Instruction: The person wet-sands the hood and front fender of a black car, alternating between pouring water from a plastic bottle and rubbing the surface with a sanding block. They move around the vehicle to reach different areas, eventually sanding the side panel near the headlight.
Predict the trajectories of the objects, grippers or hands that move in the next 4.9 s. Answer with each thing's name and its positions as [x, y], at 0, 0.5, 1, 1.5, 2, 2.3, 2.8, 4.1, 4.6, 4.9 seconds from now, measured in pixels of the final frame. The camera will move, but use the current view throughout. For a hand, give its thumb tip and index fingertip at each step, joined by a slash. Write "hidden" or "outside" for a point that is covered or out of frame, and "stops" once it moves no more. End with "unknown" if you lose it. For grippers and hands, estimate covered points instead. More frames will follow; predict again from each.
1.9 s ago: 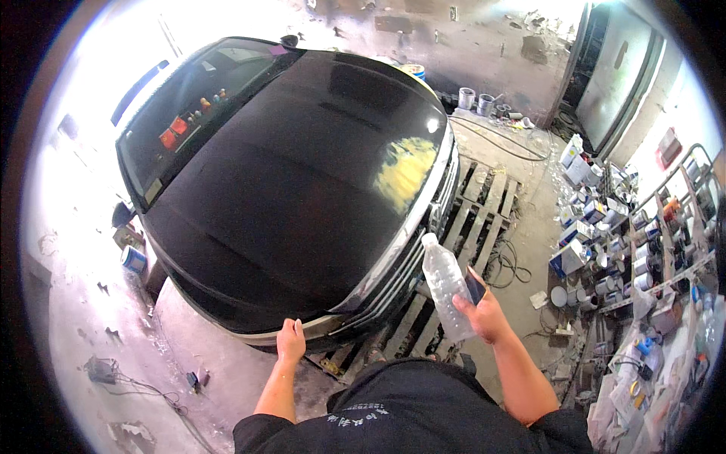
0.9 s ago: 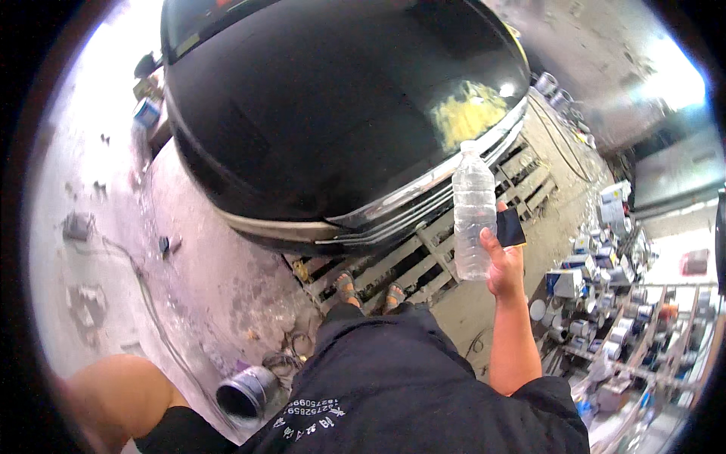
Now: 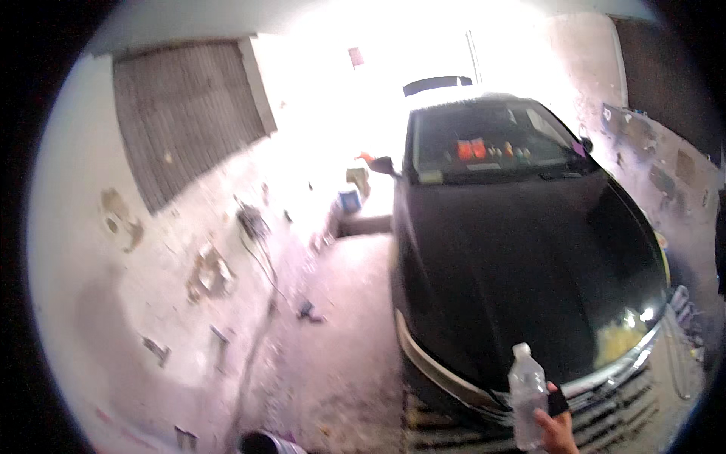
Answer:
clear plastic bottle: [528, 397] [463, 402] [397, 388] [330, 369] [271, 404] [275, 411] [280, 414] [292, 412] [287, 410] [281, 407]
black sanding block: [557, 401] [493, 408] [423, 390] [349, 360] [286, 398] [308, 403] [317, 405] [318, 402] [310, 403] [300, 398]
white bottle cap: [521, 350] [454, 355] [384, 348] [309, 345] [254, 390] [267, 394] [282, 399] [297, 392] [291, 389] [284, 386]
left hand: [368, 434]/[364, 422] [295, 408]/[298, 397] [159, 393]/[158, 371] [288, 407]/[288, 402] [282, 409]/[280, 404] [280, 419]/[279, 409] [281, 428]/[284, 415] [289, 427]/[296, 410] [284, 425]/[293, 407] [277, 422]/[289, 406]
right hand: [535, 419]/[548, 391] [464, 418]/[484, 391] [399, 400]/[417, 377] [336, 377]/[344, 354] [290, 404]/[282, 392] [308, 404]/[306, 397] [314, 410]/[316, 404] [317, 422]/[320, 415] [309, 418]/[311, 408] [300, 404]/[305, 381]

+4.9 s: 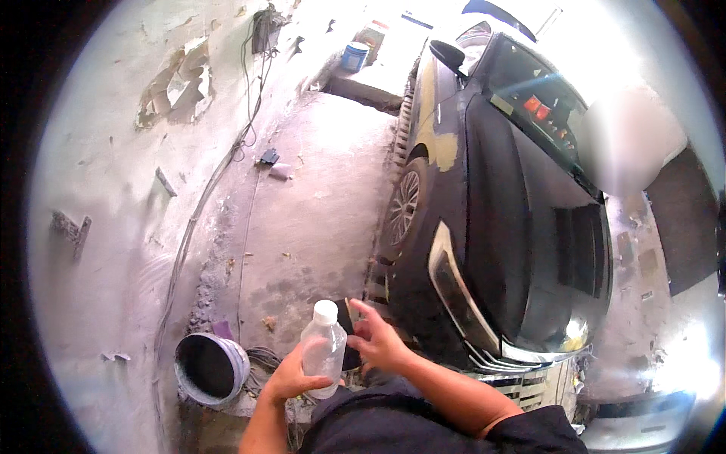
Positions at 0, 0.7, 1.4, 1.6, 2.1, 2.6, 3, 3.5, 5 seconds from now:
clear plastic bottle: [322, 350] [337, 347] [322, 348] [307, 356] [214, 382] hidden hidden hidden hidden
black sanding block: [346, 329] [350, 314] [325, 310] [310, 329] [332, 322] [367, 370] [378, 392] [376, 394] [383, 389]
white bottle cap: [326, 311] [366, 326] [340, 323] [339, 325] [337, 330] [368, 373] [379, 393] [377, 394] [387, 388]
left hand: [332, 382]/[327, 343] [343, 366]/[317, 334] [332, 363]/[309, 341] [314, 374]/[293, 351] [226, 382]/[211, 381] [237, 385]/[229, 387] [255, 383]/[248, 385] [255, 381]/[247, 382] [234, 372]/[225, 371]
right hand: [349, 341]/[353, 302] [359, 314]/[370, 324] [336, 330]/[346, 316] [332, 346]/[317, 330] [332, 341]/[336, 327] [360, 376]/[372, 373] [370, 394]/[384, 396] [367, 396]/[380, 397] [383, 390]/[391, 390]

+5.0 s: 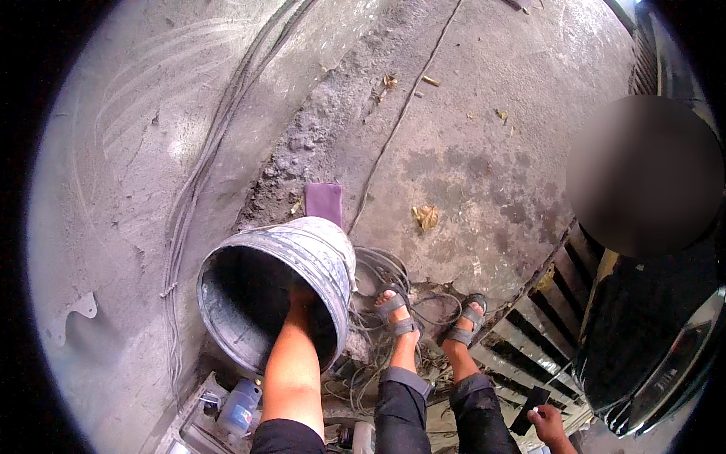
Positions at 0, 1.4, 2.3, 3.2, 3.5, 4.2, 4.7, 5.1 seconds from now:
black sanding block: [530, 410] [624, 405] hidden hidden hidden hidden hidden hidden
white bottle cap: [535, 411] [612, 421] hidden hidden hidden hidden hidden hidden
left hand: [316, 274]/[302, 264] [240, 358]/[193, 331] unknown
right hand: [531, 414]/[535, 415] [599, 435]/[615, 411] unknown

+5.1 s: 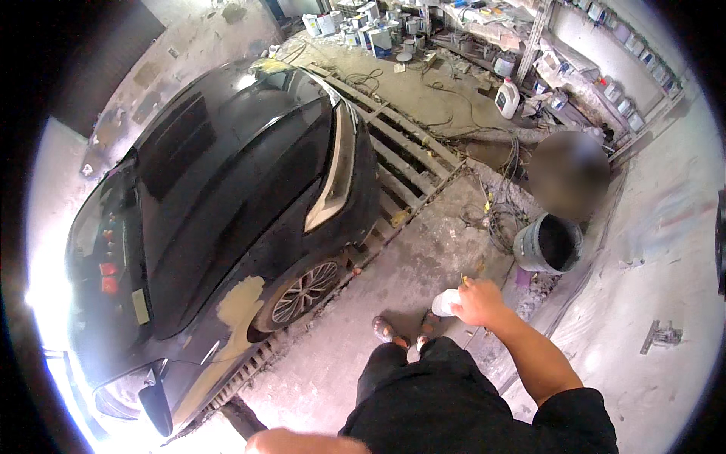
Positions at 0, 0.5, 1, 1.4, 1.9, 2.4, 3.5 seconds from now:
clear plastic bottle: [447, 303] [355, 305] [234, 259] [245, 255] [246, 247] stops
black sanding block: [465, 281] [366, 302] [378, 289] [338, 263] [303, 265] stops
white bottle cap: hidden hidden [278, 255] [280, 244] stops
left hand: outside [336, 301]/[370, 296] [256, 266]/[241, 242] [265, 266]/[240, 233] [258, 262]/[237, 225] stops
right hand: [452, 307]/[465, 298] [360, 335]/[371, 324] [375, 295]/[389, 281] [333, 262]/[338, 254] [303, 265]/[307, 240] [308, 265]/[303, 242] [310, 265]/[306, 239]

